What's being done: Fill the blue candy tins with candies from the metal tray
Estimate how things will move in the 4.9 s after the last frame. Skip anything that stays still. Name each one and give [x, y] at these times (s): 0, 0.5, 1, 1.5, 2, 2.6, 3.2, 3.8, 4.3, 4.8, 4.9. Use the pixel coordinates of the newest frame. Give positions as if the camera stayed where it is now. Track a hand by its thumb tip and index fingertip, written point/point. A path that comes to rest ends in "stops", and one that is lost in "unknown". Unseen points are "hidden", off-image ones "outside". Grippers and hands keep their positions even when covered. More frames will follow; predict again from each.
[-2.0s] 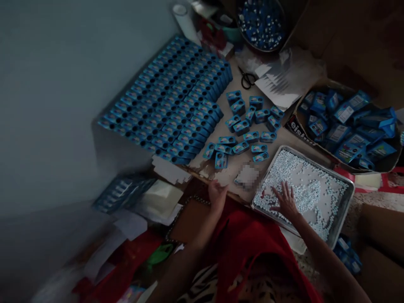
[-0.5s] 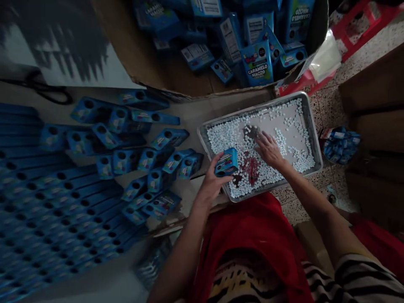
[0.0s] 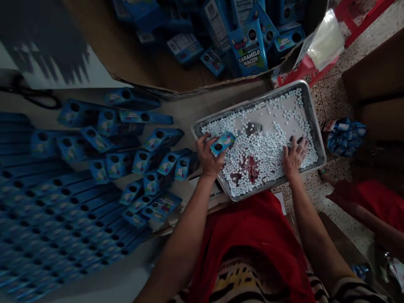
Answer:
blue candy tin: [222, 144] [241, 141] [238, 142] [235, 149] [236, 149] [242, 153] [243, 152] [230, 158] [228, 160] [234, 158] [234, 157]
left hand: [225, 148]/[218, 139] [246, 143]/[245, 139] [240, 145]/[240, 141] [241, 168]/[239, 137] [238, 156]/[237, 143] [246, 159]/[242, 148] [246, 155]/[242, 147] [234, 159]/[227, 154] [233, 163]/[226, 157] [236, 160]/[232, 154] [236, 160]/[232, 154]
right hand: [284, 146]/[294, 137] [253, 148]/[254, 135] [267, 138]/[257, 137] [253, 134]/[252, 137] [261, 135]/[261, 137] [264, 137]/[258, 143] [271, 137]/[256, 147] [240, 139]/[242, 118] [251, 132]/[252, 140] [251, 138]/[243, 148] [251, 139]/[242, 149]

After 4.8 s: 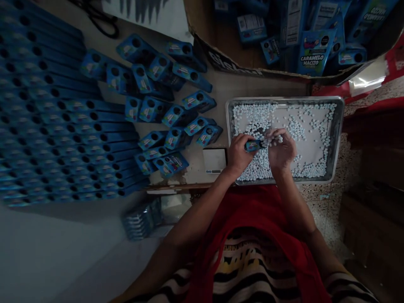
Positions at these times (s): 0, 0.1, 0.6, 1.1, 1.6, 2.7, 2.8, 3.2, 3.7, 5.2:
blue candy tin: [254, 146] [254, 145] [245, 139] [242, 140] [253, 145] [242, 146] [243, 147] [248, 149] [253, 149] [161, 170]
left hand: [254, 149]/[254, 142] [254, 149]/[254, 141] [249, 145]/[246, 137] [246, 146]/[239, 137] [255, 149]/[252, 142] [248, 151]/[241, 142] [248, 151]/[240, 143] [251, 153]/[248, 144] [253, 154]/[252, 146] [167, 171]/[155, 166]
right hand: [289, 132]/[276, 138] [288, 133]/[274, 139] [269, 155]/[266, 148] [259, 139]/[262, 135] [283, 130]/[275, 137] [250, 131]/[254, 125] [255, 130]/[259, 130] [278, 133]/[271, 138] [286, 127]/[276, 140] [213, 179]/[211, 167]

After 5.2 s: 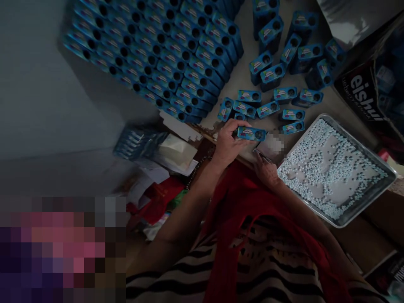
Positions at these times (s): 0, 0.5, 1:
blue candy tin: [251, 134] [252, 139] [258, 141]
left hand: [254, 138]/[249, 128] [255, 141]/[251, 134] [261, 148]/[256, 136]
right hand: [255, 163]/[256, 151] [253, 160]/[254, 151] [287, 175]/[292, 166]

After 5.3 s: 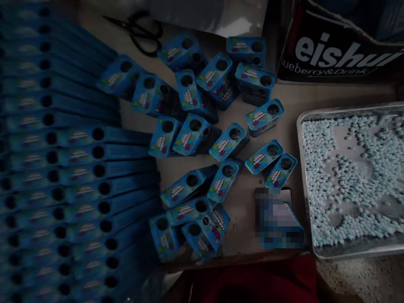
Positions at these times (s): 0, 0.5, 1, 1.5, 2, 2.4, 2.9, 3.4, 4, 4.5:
blue candy tin: [282, 227] [282, 227] [282, 227] [280, 210] [366, 225] [358, 231] [339, 211] [278, 222] [281, 224] [281, 224]

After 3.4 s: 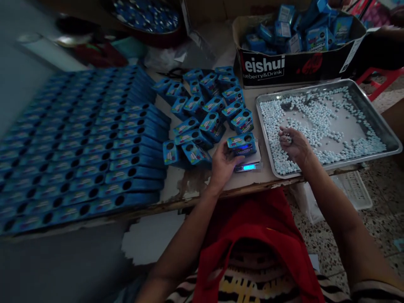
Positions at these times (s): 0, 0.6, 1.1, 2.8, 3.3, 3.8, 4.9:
blue candy tin: [241, 146] [242, 144] [242, 144] [107, 50] [138, 92] hidden hidden
blue candy tin: hidden hidden hidden hidden hidden [144, 63] [241, 146]
left hand: [246, 154]/[234, 141] [169, 170]/[137, 160] [194, 169]/[158, 153] [119, 65]/[84, 34] [147, 97]/[144, 90] [151, 70]/[140, 59] [193, 177]/[197, 164]
right hand: [282, 130]/[283, 126] [267, 124]/[272, 125] [256, 122]/[260, 118] [275, 122]/[280, 125] unknown

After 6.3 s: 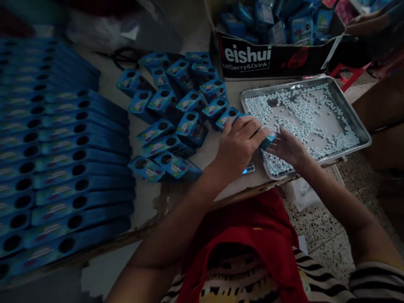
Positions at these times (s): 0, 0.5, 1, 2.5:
blue candy tin: [260, 135] [258, 129] [6, 40] hidden
left hand: [253, 135]/[265, 132] [255, 135]/[250, 124] [64, 59]/outside [224, 195]/[223, 184]
right hand: [276, 121]/[270, 133] [281, 122]/[272, 134] [280, 124]/[280, 124] [265, 135]/[272, 131]

